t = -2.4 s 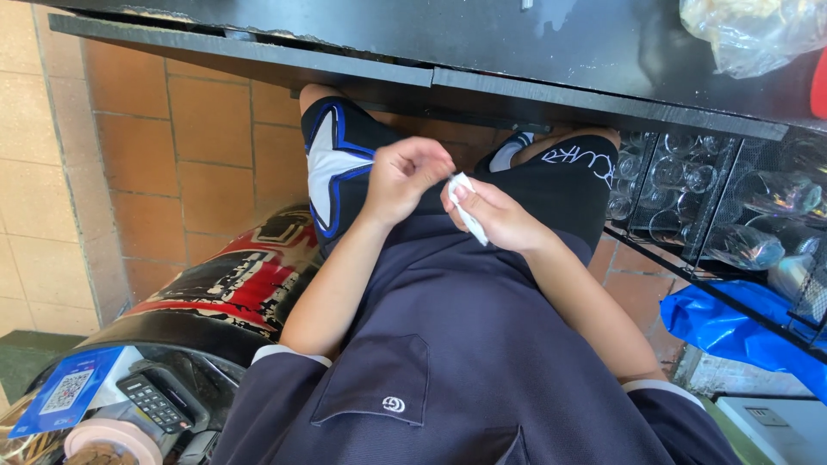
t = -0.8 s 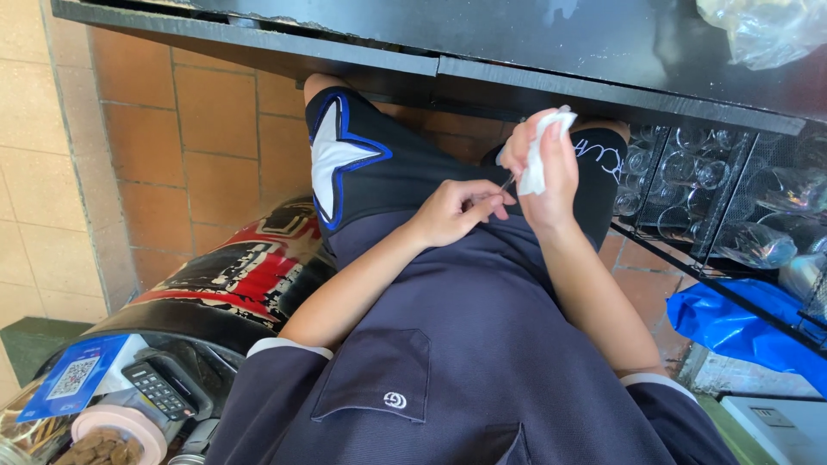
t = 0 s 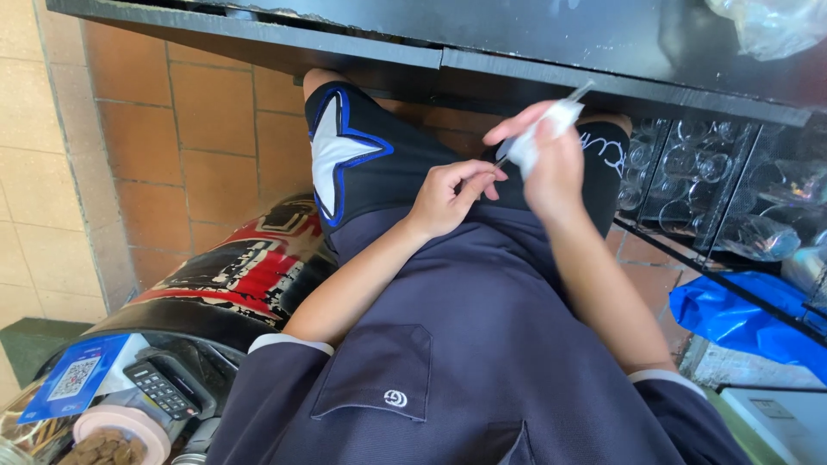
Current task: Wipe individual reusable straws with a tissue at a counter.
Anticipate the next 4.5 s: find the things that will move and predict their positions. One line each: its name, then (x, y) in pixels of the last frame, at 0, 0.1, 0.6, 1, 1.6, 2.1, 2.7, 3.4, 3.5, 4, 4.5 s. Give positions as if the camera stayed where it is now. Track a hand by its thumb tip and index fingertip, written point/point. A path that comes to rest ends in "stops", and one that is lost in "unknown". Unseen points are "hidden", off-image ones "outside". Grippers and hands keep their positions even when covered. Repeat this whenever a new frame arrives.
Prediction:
white tissue: (540, 133) (567, 115) (512, 154) (581, 114) (553, 132) (565, 119) (582, 118) (505, 159) (489, 181) (479, 210) (478, 193)
clear glass straw: (543, 124) (534, 138) (542, 123) (538, 138) (526, 143) (527, 145) (531, 145) (515, 114) (480, 139) (446, 167) (462, 169)
left hand: (489, 176)/(501, 175) (489, 176)/(502, 175) (485, 174)/(496, 170) (486, 174)/(496, 175) (479, 168)/(490, 164) (484, 172)/(497, 165) (487, 177)/(498, 175) (454, 148)/(469, 135) (440, 131)/(457, 99) (415, 115)/(410, 98) (454, 152)/(457, 133)
right hand: (543, 121)/(517, 123) (569, 105)/(539, 106) (525, 140)/(492, 133) (603, 98)/(566, 89) (550, 118)/(528, 91) (580, 102)/(556, 96) (605, 103)/(566, 111) (508, 145)/(482, 162) (486, 165)/(465, 187) (472, 198)/(456, 221) (474, 180)/(454, 205)

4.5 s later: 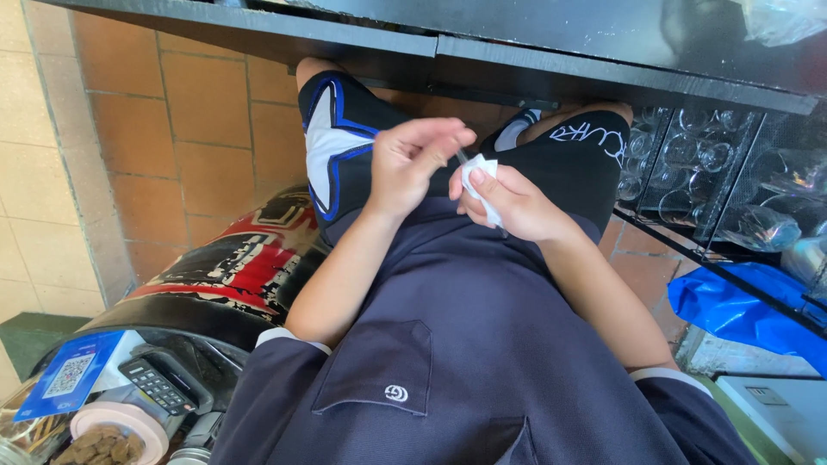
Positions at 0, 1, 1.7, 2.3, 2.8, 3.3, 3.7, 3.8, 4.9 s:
white tissue: (479, 185) (487, 191) (518, 175) (481, 183) (492, 166) (485, 176) (510, 176) (514, 179) (487, 165)
clear glass straw: (464, 160) (466, 159) outside outside outside stops
left hand: (455, 142)/(458, 122) (448, 134)/(452, 119) (357, 20)/(348, 7) outside outside outside outside outside (435, 136)/(452, 148)
right hand: (475, 171)/(455, 197) (476, 183)/(466, 203) (514, 159)/(496, 170) (468, 171)/(454, 181) (504, 136)/(470, 133) (489, 159)/(490, 150) (521, 143)/(511, 150) (526, 145)/(518, 156) (512, 162)/(528, 142)

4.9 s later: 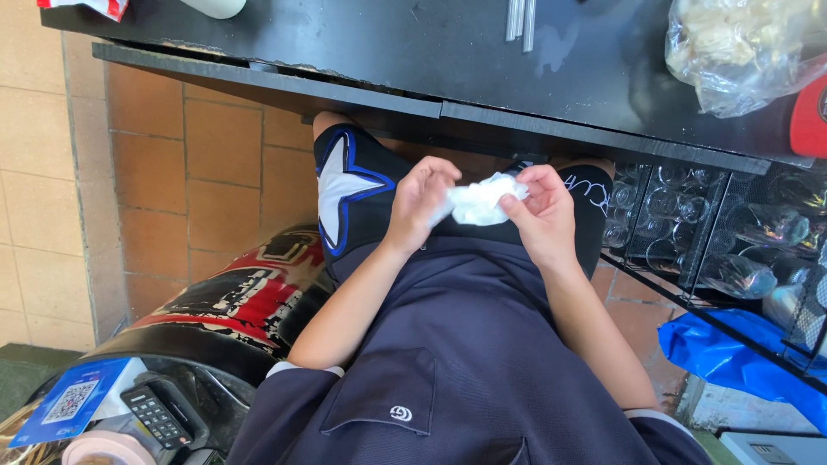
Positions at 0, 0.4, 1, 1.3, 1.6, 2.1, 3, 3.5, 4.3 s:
white tissue: (482, 200) (471, 214) (492, 194) (473, 220) (493, 161) (475, 202) (478, 248) (463, 240) (459, 234)
clear glass straw: hidden hidden hidden hidden (436, 208) (447, 197) (457, 211) (438, 194) (433, 189)
left hand: (436, 173)/(451, 184) (463, 200)/(462, 197) (450, 185)/(459, 199) (448, 178)/(448, 196) (409, 171)/(451, 167) (468, 193)/(473, 173) (439, 187)/(448, 182) (400, 156)/(404, 147) (394, 147)/(396, 136)
right hand: (504, 198)/(518, 181) (502, 205)/(503, 169) (484, 204)/(539, 138) (486, 217)/(492, 201) (503, 174)/(514, 171) (480, 202)/(470, 189) (473, 220)/(458, 234) (464, 225)/(454, 238) (460, 220)/(448, 232)

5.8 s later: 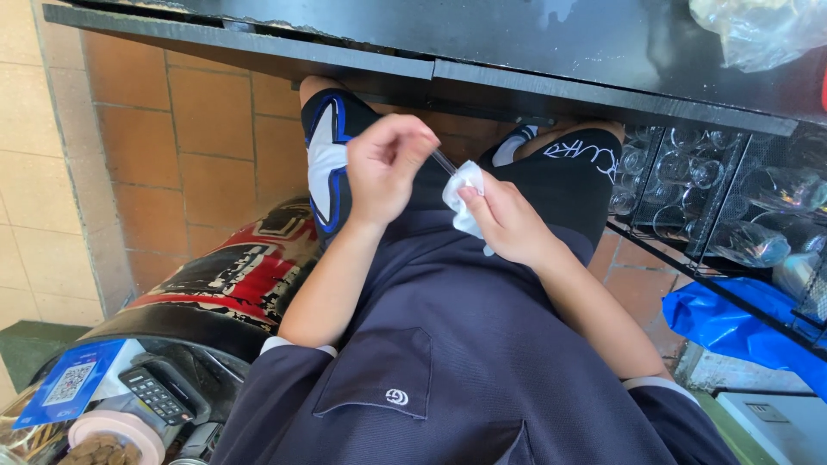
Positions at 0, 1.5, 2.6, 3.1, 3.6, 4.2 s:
white tissue: (464, 199) (461, 210) (463, 212) (453, 206) (464, 213) (466, 222)
clear glass straw: (446, 164) (445, 167) (440, 168) (432, 163) (432, 175) (431, 189)
left hand: (438, 144)/(434, 141) (441, 152)/(441, 148) (417, 133)/(416, 128) (420, 136)/(420, 136) (461, 177)/(462, 169) (405, 143)/(400, 156)
right hand: (463, 191)/(458, 197) (464, 194)/(450, 207) (464, 194)/(451, 213) (452, 189)/(445, 208) (466, 186)/(451, 199) (458, 210)/(460, 226)

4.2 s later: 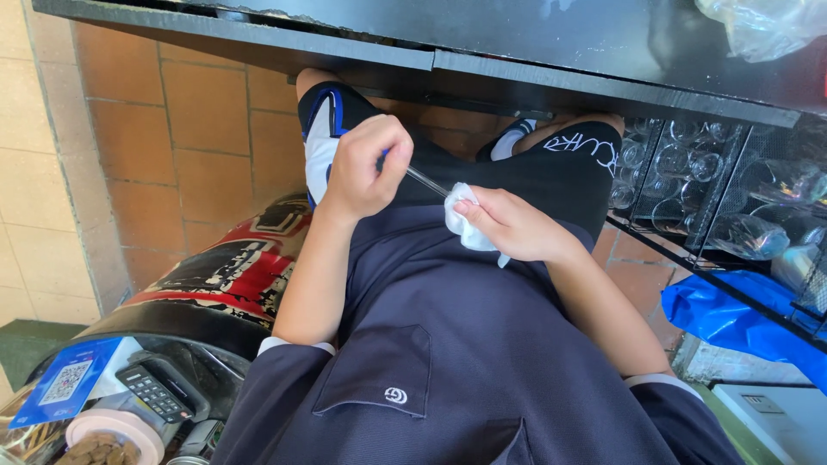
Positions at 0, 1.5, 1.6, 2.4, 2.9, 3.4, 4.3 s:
white tissue: (465, 218) (534, 171) (549, 163) (496, 173) (503, 168) (479, 197) (467, 212)
clear glass straw: (430, 185) (550, 151) (544, 164) (535, 122) (534, 116) (488, 142) (446, 161)
left hand: (404, 137)/(399, 151) (494, 201)/(497, 208) (502, 198)/(506, 205) (478, 185)/(483, 194) (489, 190)/(485, 204) (445, 148)/(458, 141) (419, 126)/(416, 110)
right hand: (457, 206)/(460, 221) (594, 132)/(547, 154) (618, 124)/(564, 141) (513, 151)/(489, 161) (524, 140)/(497, 152) (481, 178)/(463, 183) (462, 185)/(453, 207)

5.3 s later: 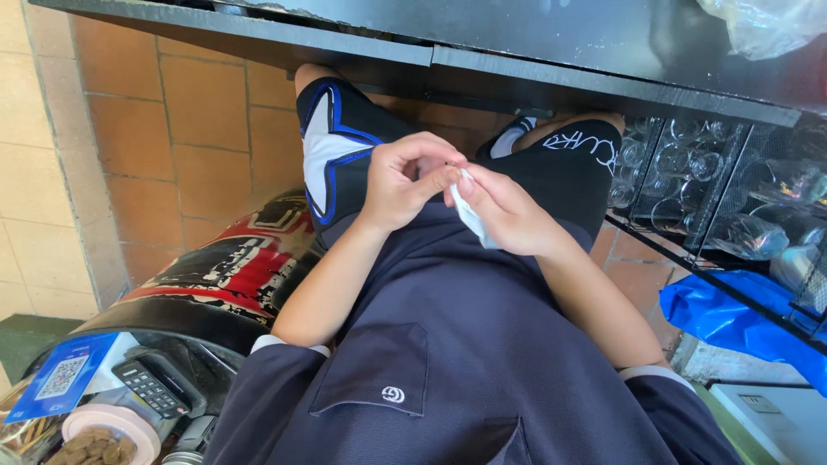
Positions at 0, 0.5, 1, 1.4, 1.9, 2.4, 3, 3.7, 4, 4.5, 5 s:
white tissue: (470, 211) (478, 219) (467, 198) (473, 207) (472, 211) (463, 203) (468, 209) (515, 161) (521, 157) (526, 153) (494, 160)
clear glass straw: (445, 160) (445, 161) (442, 152) (442, 155) (443, 158) (447, 157) (452, 168) (467, 75) (567, 146) (564, 144) (564, 137)
left hand: (455, 176)/(460, 165) (403, 122)/(410, 100) (416, 118)/(411, 106) (461, 164)/(472, 151) (385, 115)/(397, 96) (438, 139)/(437, 130) (451, 149)/(448, 156) (371, 105)/(400, 127) (480, 169)/(496, 169) (482, 173)/(491, 170) (482, 173)/(493, 182)
right hand: (463, 181)/(449, 202) (466, 193)/(459, 219) (462, 180)/(458, 186) (468, 180)/(454, 199) (465, 188)/(458, 207) (458, 181)/(447, 197) (457, 185)/(449, 206) (553, 127)/(517, 109) (594, 131)/(552, 76) (602, 172)/(582, 95) (507, 171)/(490, 132)

